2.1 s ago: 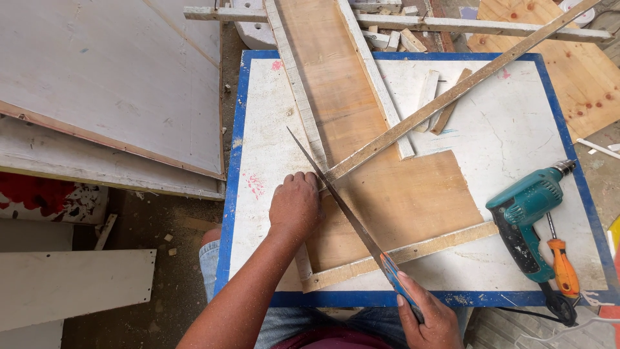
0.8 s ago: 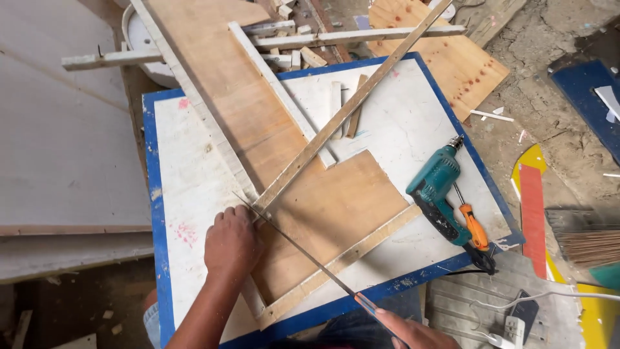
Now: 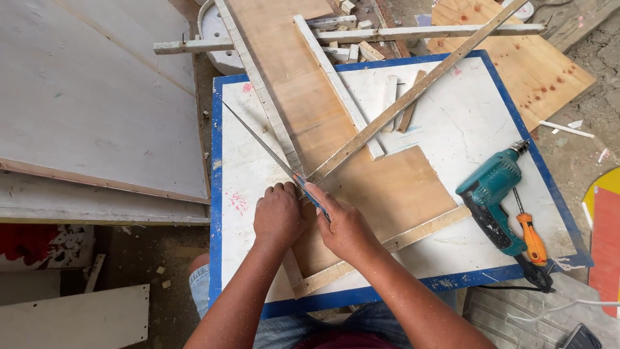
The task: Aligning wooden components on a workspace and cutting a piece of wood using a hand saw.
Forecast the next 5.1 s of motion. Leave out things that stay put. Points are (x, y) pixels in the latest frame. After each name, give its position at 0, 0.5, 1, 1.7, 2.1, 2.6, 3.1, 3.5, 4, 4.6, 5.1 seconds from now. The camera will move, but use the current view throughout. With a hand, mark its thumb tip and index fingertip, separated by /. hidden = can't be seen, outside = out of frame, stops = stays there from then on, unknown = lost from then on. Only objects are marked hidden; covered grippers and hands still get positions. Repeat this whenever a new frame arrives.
hand saw with blue handle: (278, 160) (276, 161) (276, 158) (350, 237) (272, 159) (339, 230) (277, 159) (278, 159) (279, 160) (318, 205) (274, 160)
right hand: (322, 212)/(307, 184) (321, 213)/(306, 185) (321, 213)/(308, 186) (417, 313)/(406, 276) (315, 210)/(303, 180) (397, 301)/(386, 264) (322, 213)/(310, 185) (323, 212)/(310, 185) (324, 213)/(311, 188) (371, 268)/(358, 235) (323, 215)/(312, 185)

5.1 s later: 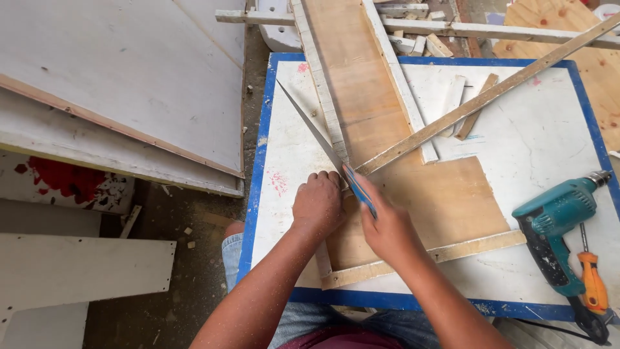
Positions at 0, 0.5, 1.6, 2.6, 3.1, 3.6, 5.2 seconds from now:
hand saw with blue handle: (326, 147) (381, 231) (327, 144) (324, 146) (324, 145) (327, 146) (385, 234)
right hand: (368, 213)/(362, 180) (436, 317)/(432, 283) (362, 203)/(352, 172) (362, 207)/(354, 176) (363, 207)/(354, 178) (363, 206)/(355, 174) (449, 318)/(439, 283)

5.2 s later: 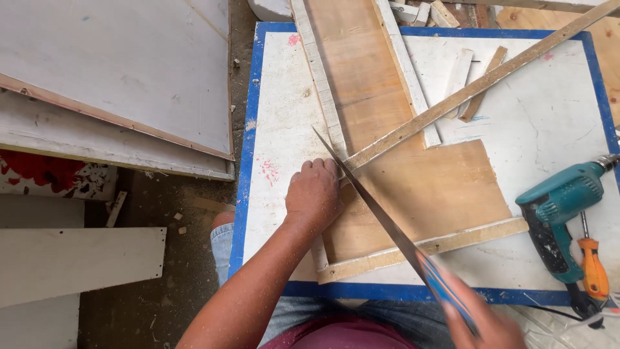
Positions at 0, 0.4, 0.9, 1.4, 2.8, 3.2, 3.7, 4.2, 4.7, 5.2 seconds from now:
hand saw with blue handle: (386, 221) (353, 179) (326, 140) (397, 241) (369, 202) (345, 167) (396, 241) (339, 164) (357, 183) (397, 237)
right hand: (451, 307)/(441, 272) (400, 251)/(388, 214) (367, 204)/(359, 168) (462, 340)/(457, 311) (425, 290)/(418, 249) (391, 242)/(388, 207) (460, 332)/(452, 306) (386, 230)/(376, 193) (405, 259)/(398, 220) (459, 332)/(455, 296)

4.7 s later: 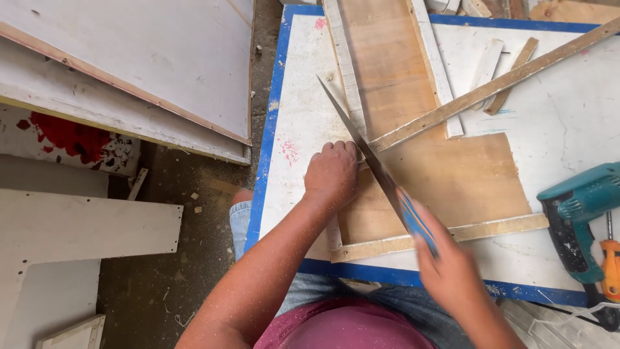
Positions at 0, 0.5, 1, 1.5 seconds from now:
hand saw with blue handle: (376, 166) (411, 224) (351, 126) (380, 176)
right hand: (419, 242)/(415, 205) (467, 319)/(466, 285) (391, 193)/(384, 156) (426, 260)/(422, 222)

